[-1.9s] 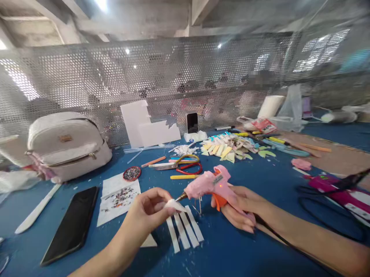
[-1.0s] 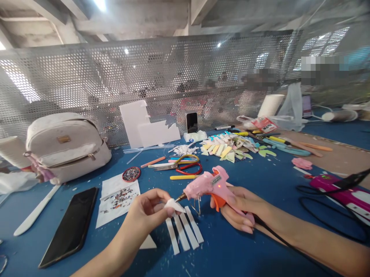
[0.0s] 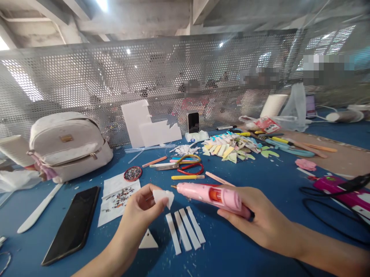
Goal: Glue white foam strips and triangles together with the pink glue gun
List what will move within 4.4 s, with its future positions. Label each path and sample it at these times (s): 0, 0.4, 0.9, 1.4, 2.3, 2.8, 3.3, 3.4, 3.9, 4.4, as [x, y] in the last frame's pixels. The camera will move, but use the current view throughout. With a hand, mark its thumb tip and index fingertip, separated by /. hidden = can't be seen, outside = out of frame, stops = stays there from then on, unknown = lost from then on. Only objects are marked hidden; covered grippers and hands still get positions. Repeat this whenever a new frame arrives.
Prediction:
pink glue gun: [215, 198] [210, 197] [209, 201] [209, 201] [207, 201] [210, 201] [211, 204] [210, 203] [211, 195] [209, 194]
white foam fan-shaped piece: [164, 198] [163, 194] [164, 195] [163, 195] [164, 196] [160, 193] [159, 191] [159, 191] [165, 197] [167, 197]
left hand: [171, 195]/[163, 202] [167, 192]/[158, 197] [169, 194]/[158, 199] [168, 193]/[157, 199] [169, 194]/[157, 202] [166, 191]/[154, 197] [164, 188]/[153, 195] [164, 188]/[153, 196] [169, 196]/[161, 200] [172, 199]/[170, 202]
right hand: [221, 207]/[211, 196] [215, 208]/[204, 193] [215, 211]/[205, 200] [215, 212]/[206, 203] [215, 208]/[206, 203] [218, 208]/[210, 208] [222, 212]/[211, 207] [221, 211]/[208, 205] [220, 203]/[207, 195] [217, 206]/[208, 198]

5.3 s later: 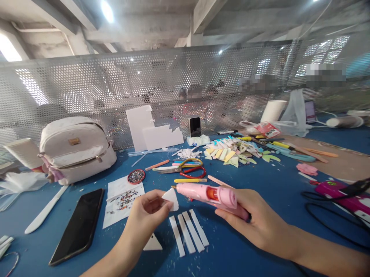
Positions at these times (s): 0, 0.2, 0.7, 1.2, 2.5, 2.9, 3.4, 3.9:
pink glue gun: [213, 195] [213, 195] [212, 200] [210, 204] [206, 207] [204, 208] [204, 209] [207, 198]
right hand: [221, 206]/[211, 201] [223, 206]/[213, 199] [221, 208]/[213, 206] [224, 209]/[208, 200] [222, 213]/[206, 203] [219, 215]/[205, 209] [219, 217]/[204, 212] [215, 205]/[208, 203]

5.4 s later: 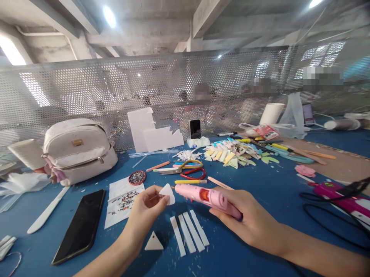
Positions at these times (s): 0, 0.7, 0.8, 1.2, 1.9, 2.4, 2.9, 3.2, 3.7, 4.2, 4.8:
pink glue gun: [207, 197] [214, 185] [214, 182] [217, 177] [247, 171] [254, 176] stops
white foam fan-shaped piece: [168, 194] [169, 196] [168, 195] [167, 195] [171, 201] [171, 198] [170, 201] [173, 210] [203, 212] [208, 215] [208, 215]
left hand: [172, 194]/[168, 199] [171, 195]/[168, 185] [170, 194]/[168, 184] [169, 196]/[165, 190] [174, 203]/[168, 199] [175, 202]/[168, 203] [174, 204]/[168, 202] [177, 214]/[169, 207] [158, 246]/[157, 224] [152, 236]/[156, 217] [158, 259]/[145, 239]
right hand: [214, 206]/[209, 203] [217, 196]/[209, 189] [217, 194]/[208, 185] [219, 189]/[215, 188] [248, 176]/[245, 181] [254, 180]/[255, 183] [226, 211]/[214, 194] [176, 210]/[171, 208] [209, 208]/[199, 211] [212, 257]/[187, 211] [209, 253]/[187, 210]

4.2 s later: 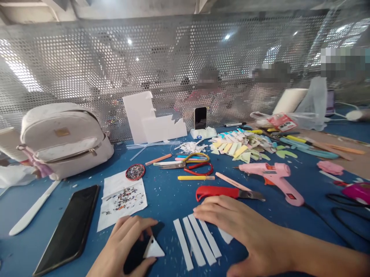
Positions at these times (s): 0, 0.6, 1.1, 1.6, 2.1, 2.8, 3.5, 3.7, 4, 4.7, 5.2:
white foam triangle with black dot: [154, 249] [150, 256] [157, 246] [161, 254] [160, 251] [156, 247] stops
white foam strip: [183, 244] [183, 244] [183, 244] [183, 244] [174, 246] stops
white foam strip: [194, 241] [194, 241] [194, 241] [194, 241] [192, 242] [180, 239] [192, 243] [203, 235] [212, 216] [183, 246] [180, 239]
left hand: [153, 246]/[157, 224] outside/[144, 248] [160, 245]/[150, 238] [180, 244]/[176, 206] [182, 265]/[172, 203] [176, 248]/[168, 227] [189, 234]/[189, 248] [196, 227]/[198, 239] [191, 157]/[190, 161] [155, 197]/[170, 192] [155, 264]/[157, 215]
right hand: outside/[195, 216] [225, 272]/[194, 214] [224, 272]/[193, 214] [221, 273]/[191, 209] outside/[176, 217] outside/[173, 215] outside/[186, 211] [216, 258]/[195, 201] [225, 232]/[206, 193] outside/[172, 220] outside/[181, 212]

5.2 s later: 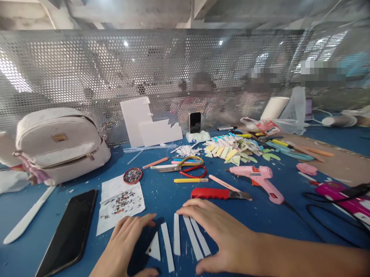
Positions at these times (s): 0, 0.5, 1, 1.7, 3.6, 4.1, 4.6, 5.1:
white foam fan-shaped piece: [218, 226] [218, 226] [218, 226] [218, 226] [205, 221] stops
white foam strip: [193, 238] [193, 239] [187, 237] stops
white foam strip: [201, 237] [201, 237] [200, 235] [193, 231] stops
left hand: [153, 263]/[155, 217] [150, 246]/[155, 214] [153, 244]/[158, 215] [150, 242]/[156, 215] unknown
right hand: [196, 276]/[177, 213] [188, 270]/[169, 215] [189, 267]/[171, 213] [208, 255]/[186, 202] [210, 220]/[196, 222] [211, 219]/[197, 222] [209, 219]/[196, 224] [209, 219]/[196, 226]

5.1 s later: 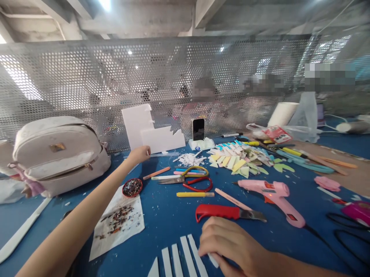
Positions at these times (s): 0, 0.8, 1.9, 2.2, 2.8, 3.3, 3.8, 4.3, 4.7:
white foam fan-shaped piece: [213, 259] [213, 260] [214, 266] [214, 265] [213, 258] [212, 253] stops
right hand: [217, 250]/[202, 259] [217, 253]/[201, 263] [216, 258]/[201, 268] [216, 256]/[201, 265] [216, 258]/[201, 266] [216, 238]/[201, 234] outside/[192, 234] outside/[187, 236] outside/[188, 233]

